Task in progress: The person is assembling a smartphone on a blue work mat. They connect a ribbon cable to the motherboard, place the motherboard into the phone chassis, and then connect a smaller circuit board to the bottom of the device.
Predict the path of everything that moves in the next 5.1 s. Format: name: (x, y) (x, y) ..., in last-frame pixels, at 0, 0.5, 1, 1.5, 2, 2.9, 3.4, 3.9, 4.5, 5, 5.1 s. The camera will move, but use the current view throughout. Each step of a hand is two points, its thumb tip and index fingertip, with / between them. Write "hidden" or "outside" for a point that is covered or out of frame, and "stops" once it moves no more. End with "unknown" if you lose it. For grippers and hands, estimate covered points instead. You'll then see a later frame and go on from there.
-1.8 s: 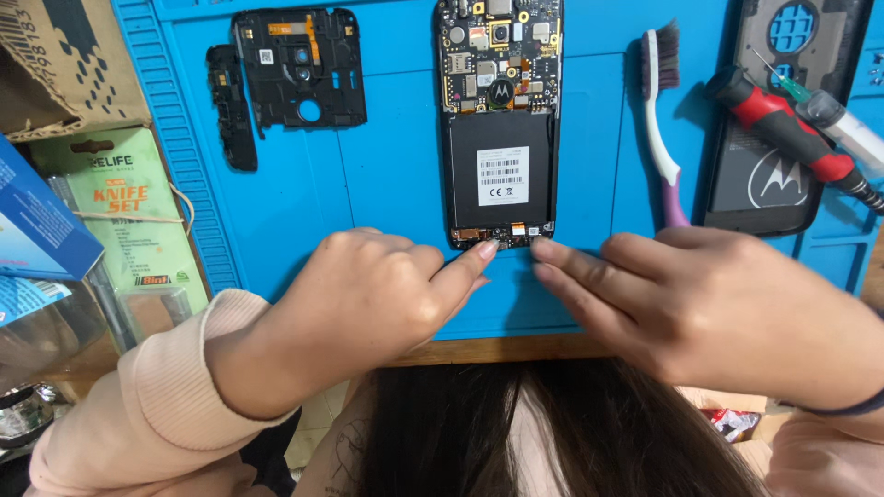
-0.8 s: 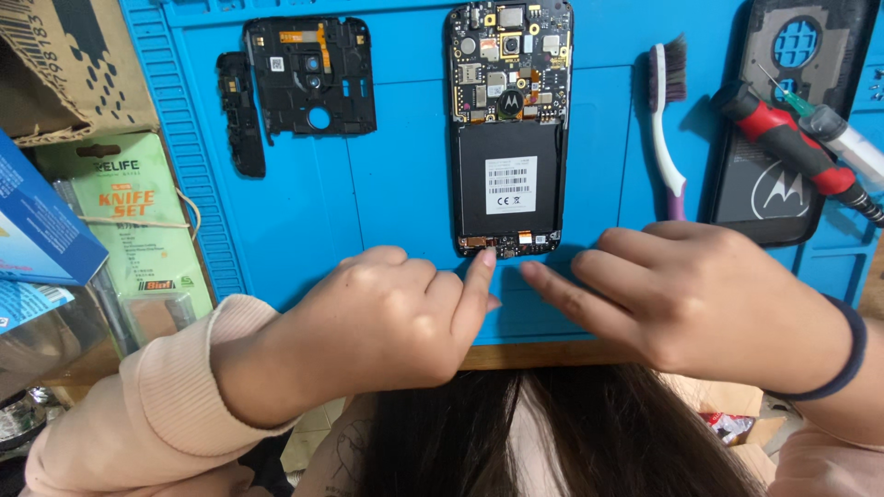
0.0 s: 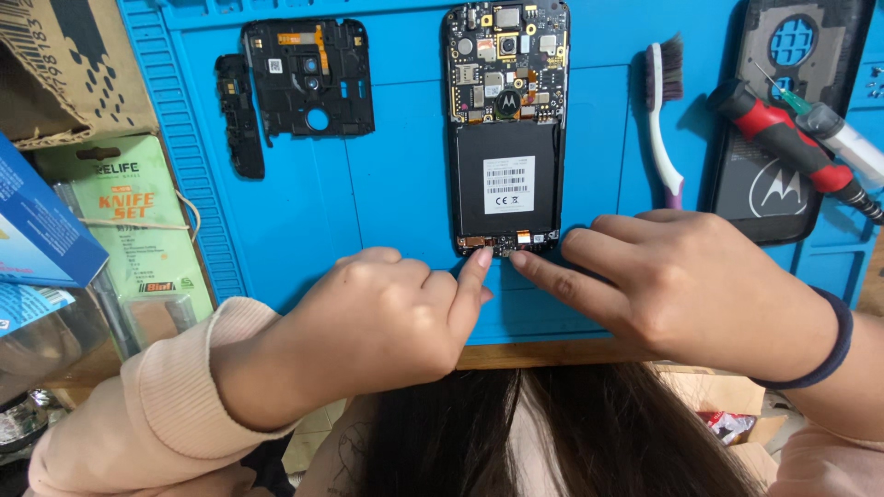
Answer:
left hand: (481, 289)/(487, 254) (471, 284)/(480, 267) (463, 262)/(487, 248) (476, 258)/(463, 264) (490, 254)/(465, 243) (491, 249)/(485, 236) (488, 254)/(488, 236) (484, 253)/(484, 234) (500, 256)/(481, 237) (486, 246)/(485, 239) (492, 247)/(485, 240)
right hand: (581, 274)/(525, 250) (565, 276)/(512, 249) (562, 277)/(516, 249) (543, 256)/(558, 240) (551, 254)/(552, 231) (541, 255)/(552, 231) (557, 251)/(549, 232) (559, 248)/(555, 235) (572, 245)/(549, 232) (587, 249)/(552, 242) (582, 249)/(556, 241)

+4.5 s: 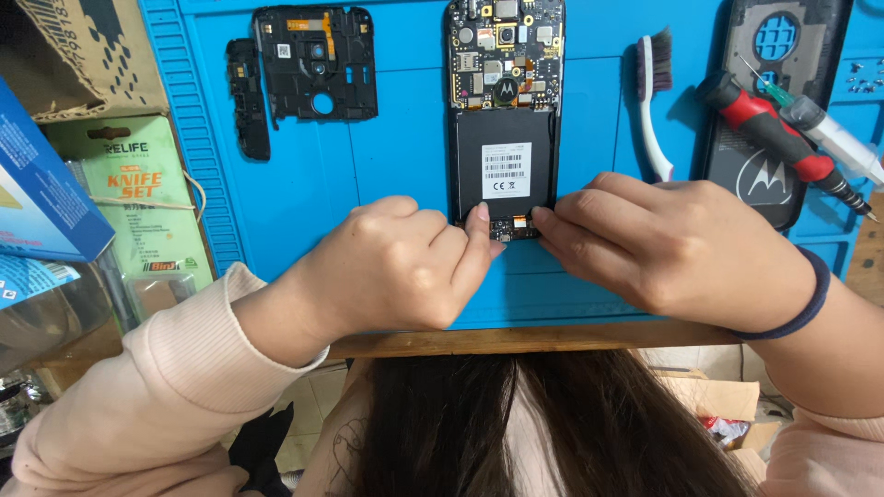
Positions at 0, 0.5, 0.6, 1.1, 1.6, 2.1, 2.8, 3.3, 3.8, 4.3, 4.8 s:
left hand: (498, 238)/(481, 220) (485, 228)/(484, 222) (491, 230)/(484, 223) (499, 242)/(484, 220) (496, 228)/(483, 224) (475, 237)/(501, 230) (479, 246)/(500, 237) (474, 267)/(491, 242) (475, 266)/(499, 233) (477, 275)/(502, 236) (459, 253)/(496, 237)
right hand: (568, 228)/(546, 214) (581, 231)/(549, 224) (577, 231)/(552, 224) (577, 255)/(569, 244) (564, 236)/(578, 210) (558, 244)/(562, 242) (551, 244)/(553, 244) (543, 235)/(530, 232) (533, 240)/(533, 218) (526, 232)/(525, 220) (533, 222)/(520, 210)

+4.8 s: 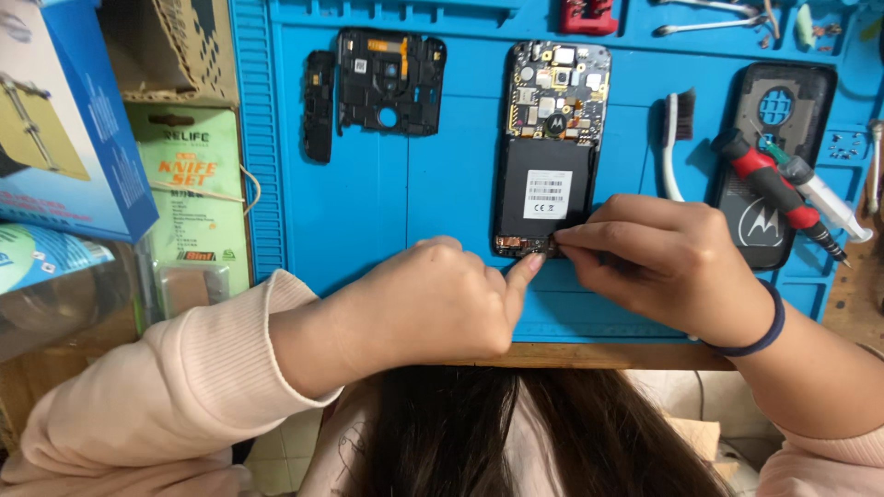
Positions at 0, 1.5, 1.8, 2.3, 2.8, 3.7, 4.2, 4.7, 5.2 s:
left hand: (494, 275)/(533, 262) (518, 271)/(525, 245) (520, 270)/(526, 244) (523, 272)/(532, 247) (517, 269)/(517, 248) (517, 266)/(530, 257) (515, 278)/(529, 253) (508, 273)/(530, 252) (512, 272)/(531, 253)
right hand: (574, 250)/(564, 238) (584, 256)/(570, 236) stops

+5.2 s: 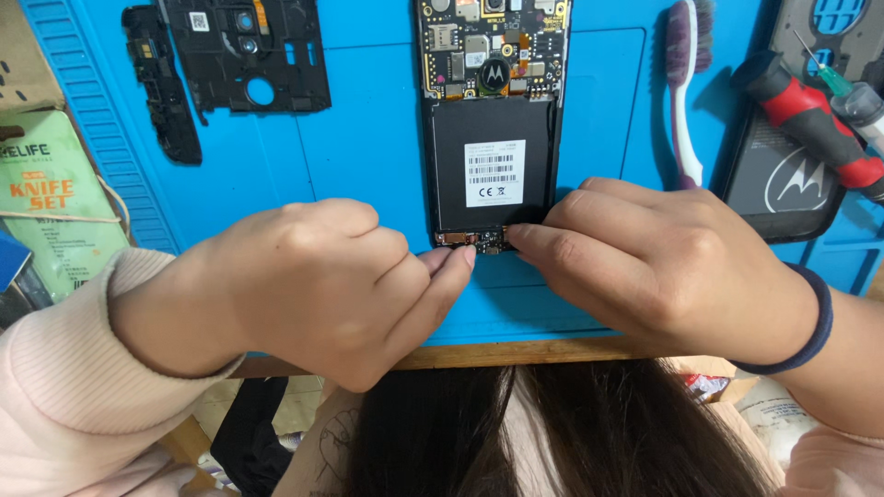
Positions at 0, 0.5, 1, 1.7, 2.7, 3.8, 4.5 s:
left hand: (442, 285)/(468, 255) (425, 271)/(460, 248) (416, 282)/(454, 251) (412, 271)/(462, 250) (430, 292)/(468, 259) (433, 313)/(488, 283) (404, 254)/(477, 250)
right hand: (544, 252)/(522, 225) (537, 258)/(537, 224) (538, 257)/(538, 224) (538, 257)/(541, 225) (544, 245)/(539, 219) (579, 267)/(550, 241) (558, 313)/(546, 255)

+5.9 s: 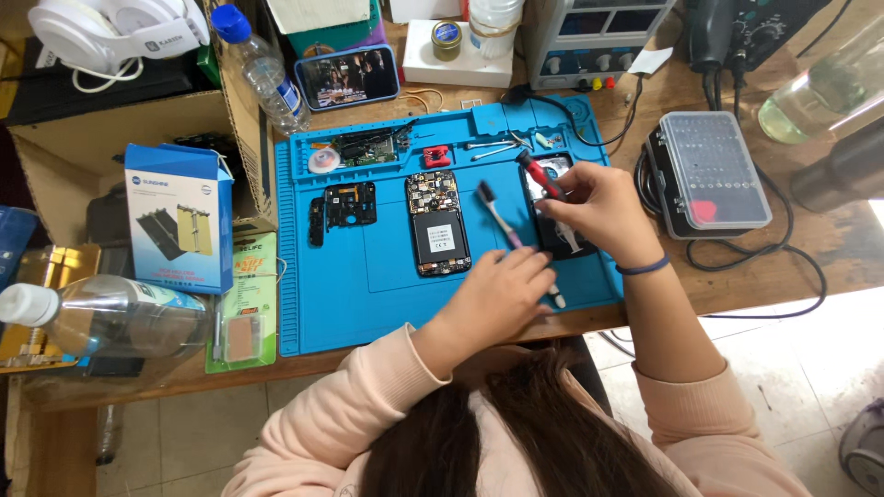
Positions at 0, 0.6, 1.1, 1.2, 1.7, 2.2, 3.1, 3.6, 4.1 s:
white and purple toothbrush: (511, 237) (503, 239) (498, 246) (476, 237) (401, 233) stops
red and black screwdriver: (550, 189) (509, 203) (539, 206) (536, 208) (521, 207) (526, 204) (514, 200) (518, 222) (518, 222)
syringe with green tip: (566, 232) (527, 242) (555, 247) (553, 250) (527, 249) (500, 232) (488, 228) (488, 218) (491, 216)
left hand: (551, 312)/(554, 274) (539, 317)/(532, 286) (527, 343)/(520, 310) (499, 345)/(493, 299) (428, 304)/(422, 281) (423, 292)/(423, 272) (417, 275)/(413, 276) (418, 276)/(413, 278) (425, 277)/(415, 275)
right hand: (548, 207)/(555, 188) (500, 210)/(503, 195) (534, 217)/(538, 199) (529, 220)/(534, 199) (514, 210)/(522, 197) (514, 200)/(524, 193) (483, 275)/(481, 224) (509, 279)/(488, 214) (593, 247)/(572, 187)

